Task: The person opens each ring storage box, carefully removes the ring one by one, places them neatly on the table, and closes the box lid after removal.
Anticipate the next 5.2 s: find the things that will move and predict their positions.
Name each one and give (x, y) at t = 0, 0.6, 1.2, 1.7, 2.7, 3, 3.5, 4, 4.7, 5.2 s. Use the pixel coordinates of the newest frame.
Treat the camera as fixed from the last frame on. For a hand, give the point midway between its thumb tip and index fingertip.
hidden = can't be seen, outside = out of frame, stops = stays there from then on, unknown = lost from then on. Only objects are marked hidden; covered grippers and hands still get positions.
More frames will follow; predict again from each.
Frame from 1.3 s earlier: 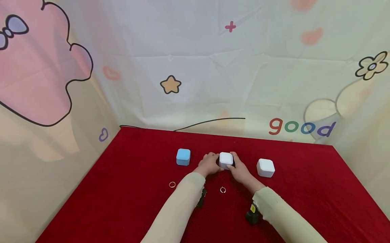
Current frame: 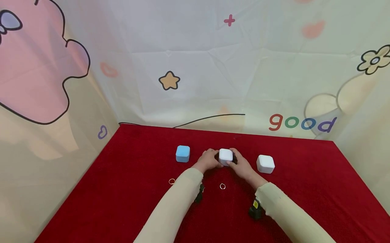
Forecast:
left hand: (221, 156) (221, 156) (221, 156) (220, 158) (218, 155) (219, 153) (226, 154) (235, 154) (250, 158) (254, 160)
right hand: (229, 153) (228, 153) (229, 153) (231, 155) (240, 157) (245, 158) (253, 158) (260, 156) (267, 155) (267, 157)

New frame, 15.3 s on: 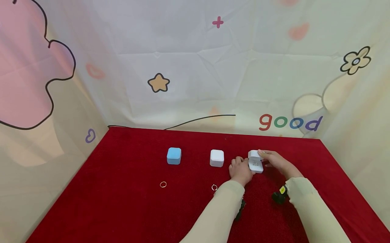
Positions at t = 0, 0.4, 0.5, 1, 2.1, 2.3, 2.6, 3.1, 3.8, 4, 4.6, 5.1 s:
right hand: (255, 150) (255, 150) (255, 150) (254, 149) (254, 148) (255, 148) (255, 147) (261, 148) (265, 153) (264, 155) (258, 159) (257, 160)

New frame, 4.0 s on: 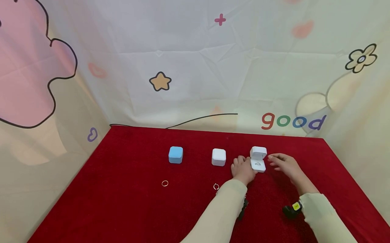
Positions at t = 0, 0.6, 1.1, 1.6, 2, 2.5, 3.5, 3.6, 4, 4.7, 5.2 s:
right hand: (266, 154) (260, 158) (259, 159) stops

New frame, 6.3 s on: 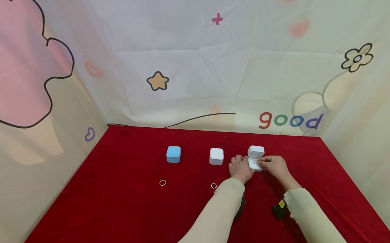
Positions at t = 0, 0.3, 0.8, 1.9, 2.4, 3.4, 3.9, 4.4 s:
silver ring: (256, 162) (256, 162) (256, 162) (257, 161) (257, 161) (260, 164) (261, 167) (261, 173)
right hand: (256, 160) (257, 160) (256, 159) (257, 158) (257, 159) (260, 162) (261, 166) (260, 170)

